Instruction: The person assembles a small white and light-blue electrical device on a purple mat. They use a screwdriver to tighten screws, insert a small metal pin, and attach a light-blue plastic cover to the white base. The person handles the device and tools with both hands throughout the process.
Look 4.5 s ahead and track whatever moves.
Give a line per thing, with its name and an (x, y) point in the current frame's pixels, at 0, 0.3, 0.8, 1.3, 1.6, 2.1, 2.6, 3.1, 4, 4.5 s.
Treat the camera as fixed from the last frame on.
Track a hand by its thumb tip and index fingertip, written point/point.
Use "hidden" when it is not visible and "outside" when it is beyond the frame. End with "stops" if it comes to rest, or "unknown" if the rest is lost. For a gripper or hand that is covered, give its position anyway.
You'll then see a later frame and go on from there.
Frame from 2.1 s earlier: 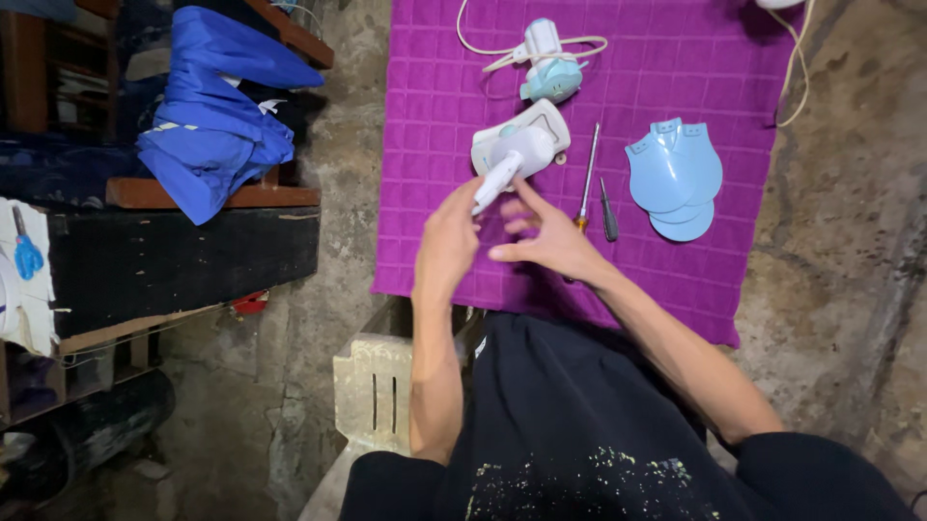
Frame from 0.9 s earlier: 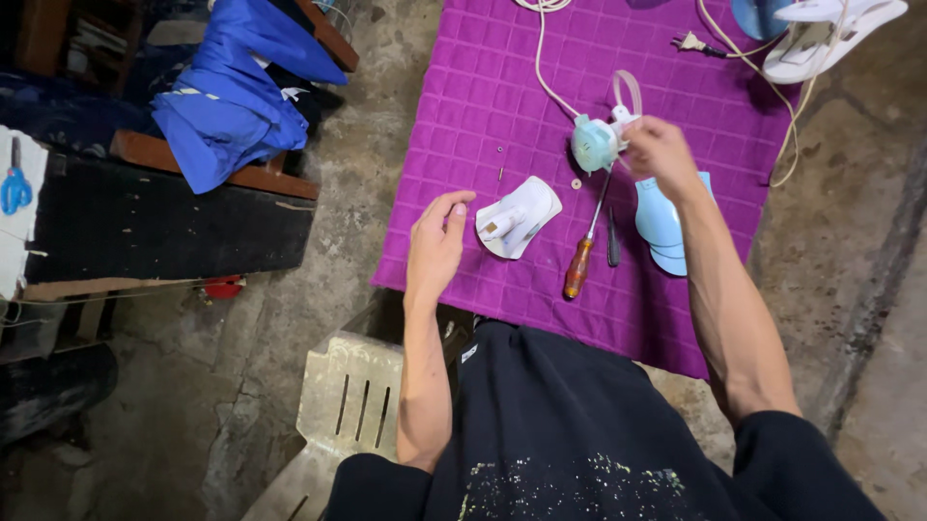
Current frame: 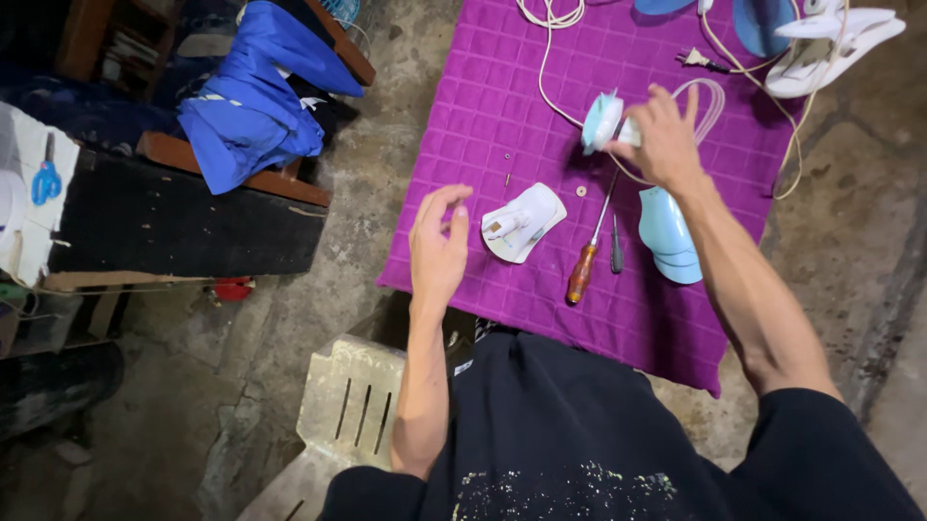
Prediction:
white fan clip base: (523, 223) (523, 223) (523, 223) (510, 230) (544, 191) (607, 132) (586, 155) (591, 148) stops
white and light-blue fan motor head with cord: (610, 126) (576, 103) (488, 207) (467, 238) (489, 191) (571, 93) (554, 84) (553, 89) (564, 86) (572, 90)
left hand: (461, 208)/(466, 188) (536, 211)/(508, 117) (503, 222)/(470, 178) (477, 237)/(464, 202) (513, 204)/(492, 179) (590, 114)/(563, 85) (566, 101)/(565, 73) (559, 114)/(558, 78) (577, 105)/(565, 75) (582, 117)/(562, 86)
right hand: (606, 148)/(627, 109) (594, 112)/(611, 89) (500, 135)/(503, 163) (512, 247)/(494, 206) (549, 193)/(548, 169) (617, 128)/(626, 111) (586, 149)/(594, 123) (595, 147)/(602, 117) (609, 115)/(608, 108) (598, 119)/(601, 112)

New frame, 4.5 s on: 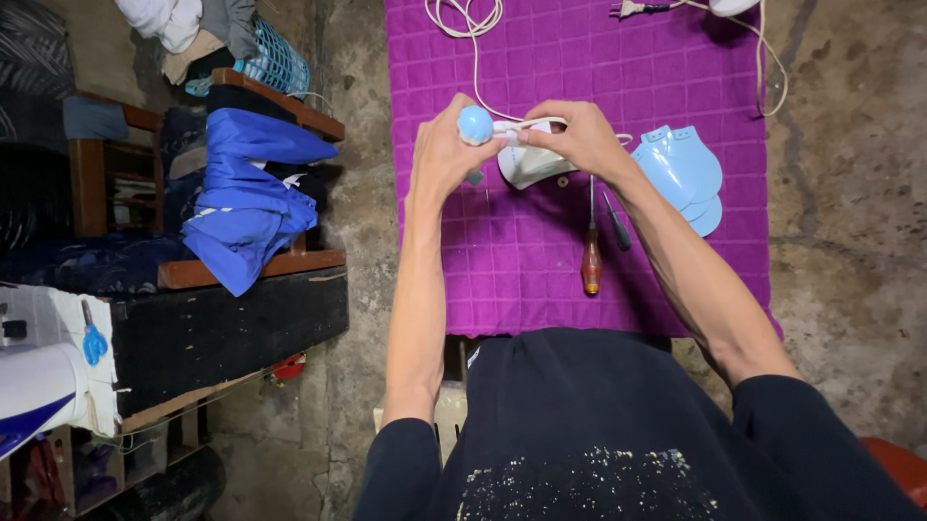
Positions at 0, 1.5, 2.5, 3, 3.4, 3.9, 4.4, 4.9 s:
left hand: (504, 142)/(475, 121) (510, 140)/(483, 120) (511, 123)/(478, 113) (508, 117)/(479, 99) stops
right hand: (522, 135)/(526, 124) (535, 134)/(543, 135) (535, 125)/(559, 131) (543, 132)/(562, 155) (540, 127)/(557, 135) (549, 130)/(545, 122) (541, 127)/(544, 117) (541, 132)/(539, 118)

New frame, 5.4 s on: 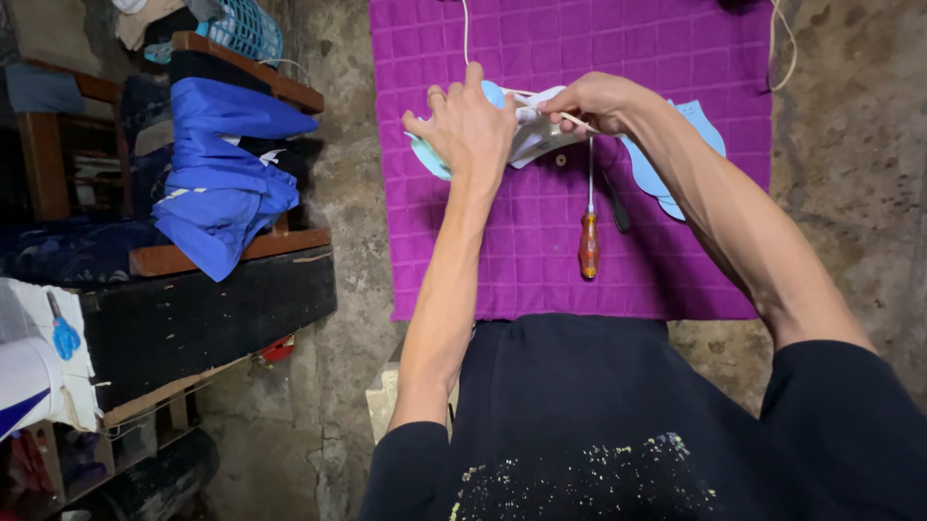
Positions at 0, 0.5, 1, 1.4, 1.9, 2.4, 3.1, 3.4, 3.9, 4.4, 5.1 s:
white fan clip base: (539, 132) (538, 135) (551, 134) (551, 131) (552, 131) (544, 123) (541, 123) (540, 134) (550, 173) (538, 258) (542, 272)
white and light-blue fan motor head with cord: (479, 109) (479, 108) (489, 105) (489, 104) (484, 109) (477, 118) (482, 113) (494, 117) (509, 100) (498, 160) (474, 195)
left hand: (508, 98)/(472, 70) (503, 97)/(470, 76) (511, 97)/(481, 77) (508, 94)/(479, 78) (511, 100)/(467, 84) (502, 92)/(476, 89) (512, 101)/(470, 97) (512, 142)/(489, 100) (513, 130)/(508, 66) (537, 171)/(514, 153) (501, 203)/(496, 185)
right hand: (543, 109)/(547, 117) (540, 107)/(549, 105) (545, 112)/(551, 110) (545, 109)/(554, 108) (563, 104)/(553, 100) (546, 99)/(546, 101) (547, 89)/(546, 101) (533, 145)/(516, 91) (527, 148)/(535, 120) (526, 199)/(542, 200) (544, 193)/(527, 173)

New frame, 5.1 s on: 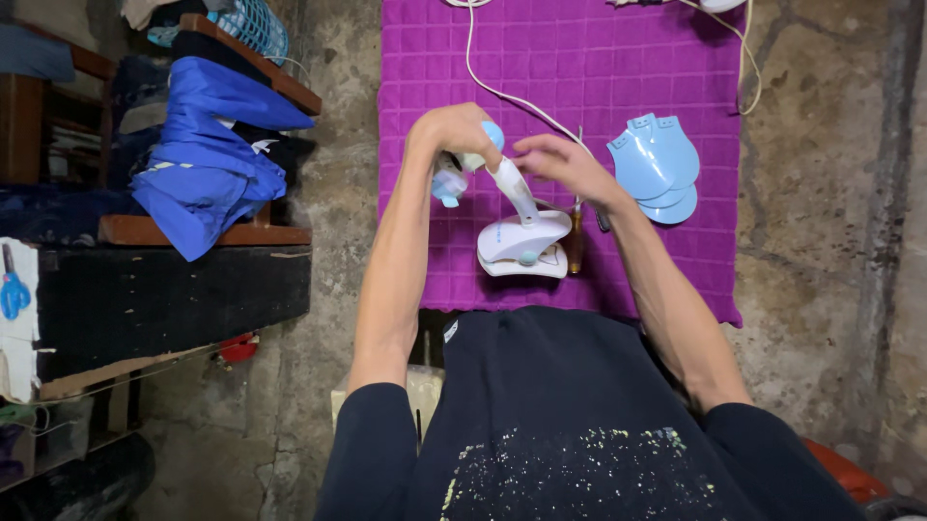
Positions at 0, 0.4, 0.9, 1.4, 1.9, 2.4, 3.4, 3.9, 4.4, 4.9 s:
white fan clip base: (523, 240) (522, 245) (539, 255) (538, 253) (533, 254) (533, 256) (529, 247) (535, 250) (525, 252) (528, 255)
white and light-blue fan motor head with cord: (466, 162) (473, 161) (476, 172) (477, 172) (469, 175) (472, 187) (495, 173) (513, 159) (496, 164) (502, 164)
left hand: (491, 170)/(486, 156) (527, 143)/(498, 152) (522, 117)/(486, 143) (525, 119)/(486, 162) (520, 132)/(494, 164) (513, 163)/(513, 168) (495, 162)/(504, 154) (512, 189)/(499, 152) (524, 196)/(493, 155) (511, 196)/(490, 190)
right hand: (531, 160)/(515, 148) (500, 174)/(504, 161) (502, 191)/(498, 183) (504, 188)/(497, 181) (510, 190)/(492, 179) (516, 182)/(502, 191) (513, 217)/(514, 190) (514, 218)/(517, 188) (520, 208)/(519, 189) (524, 198)/(526, 177)

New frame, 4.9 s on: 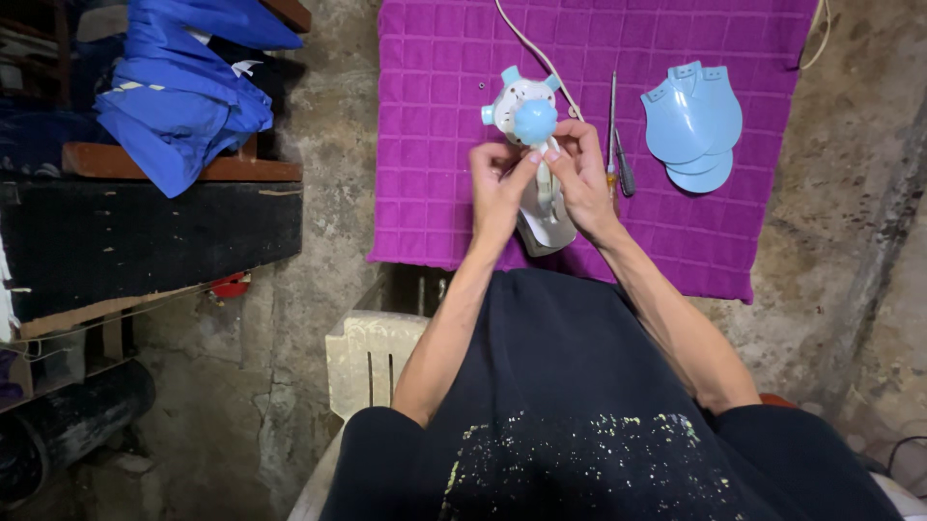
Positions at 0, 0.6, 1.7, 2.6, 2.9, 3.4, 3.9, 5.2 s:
white fan clip base: (546, 219) (549, 224) (541, 229) (545, 236) (539, 227) (545, 225) (543, 222) (556, 146)
white and light-blue fan motor head with cord: (527, 113) (526, 124) (513, 126) (515, 135) (513, 123) (519, 113) (502, 109) (519, 22)
left hand: (534, 151)/(509, 141) (537, 168)/(535, 155) (519, 169)/(518, 158) (525, 175)/(519, 161) (512, 161)/(516, 151) (519, 156)/(522, 138) (506, 147)/(509, 141) (513, 61)/(523, 53)
right hand: (549, 154)/(553, 130) (543, 140)/(564, 116) (519, 181)/(530, 118) (529, 194)/(531, 168) (584, 131)/(585, 110) (571, 134)/(562, 130) (604, 153)/(597, 155) (575, 114)/(573, 111)

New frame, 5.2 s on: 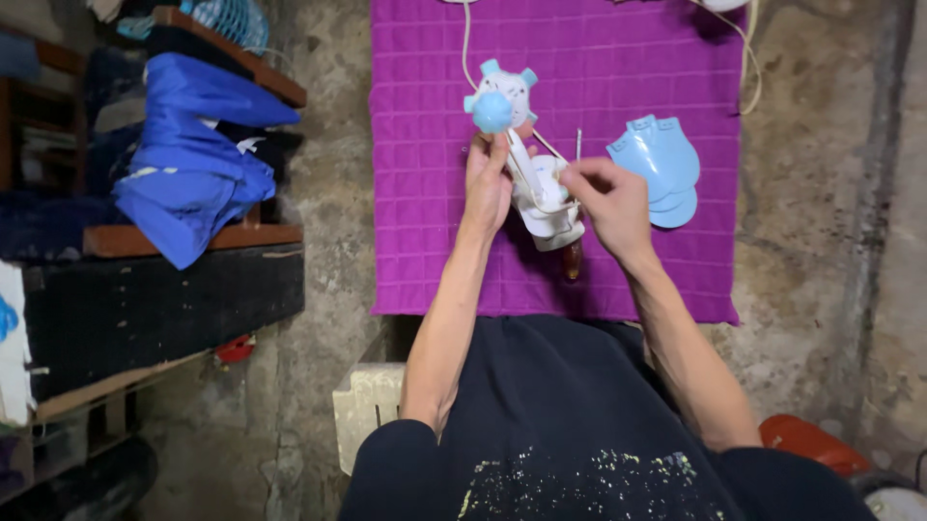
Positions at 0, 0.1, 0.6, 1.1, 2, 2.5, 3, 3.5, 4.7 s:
white fan clip base: (547, 204) (551, 213) (537, 219) (520, 235) (499, 255) (504, 248) (487, 252) (482, 253) (570, 244)
white and light-blue fan motor head with cord: (500, 101) (512, 109) (508, 120) (506, 143) (481, 170) (426, 195) (422, 193) (414, 194) (547, 143)
small metal pin: hidden (471, 173) hidden hidden hidden hidden hidden hidden (507, 163)
left hand: (498, 136)/(506, 126) (509, 140)/(516, 132) (510, 155)/(516, 148) (499, 182)/(508, 170) (475, 210)/(484, 202) (414, 240)/(432, 228) (410, 233)/(430, 224) (398, 235)/(421, 227) (506, 168)/(527, 166)
right hand: (562, 179)/(559, 176) (550, 160)/(551, 155) (526, 161)/(534, 160) (512, 191)/(519, 187) (476, 213)/(485, 201) (416, 242)/(426, 226) (473, 170)/(471, 159) (475, 174)/(478, 164) (517, 174)/(523, 158)

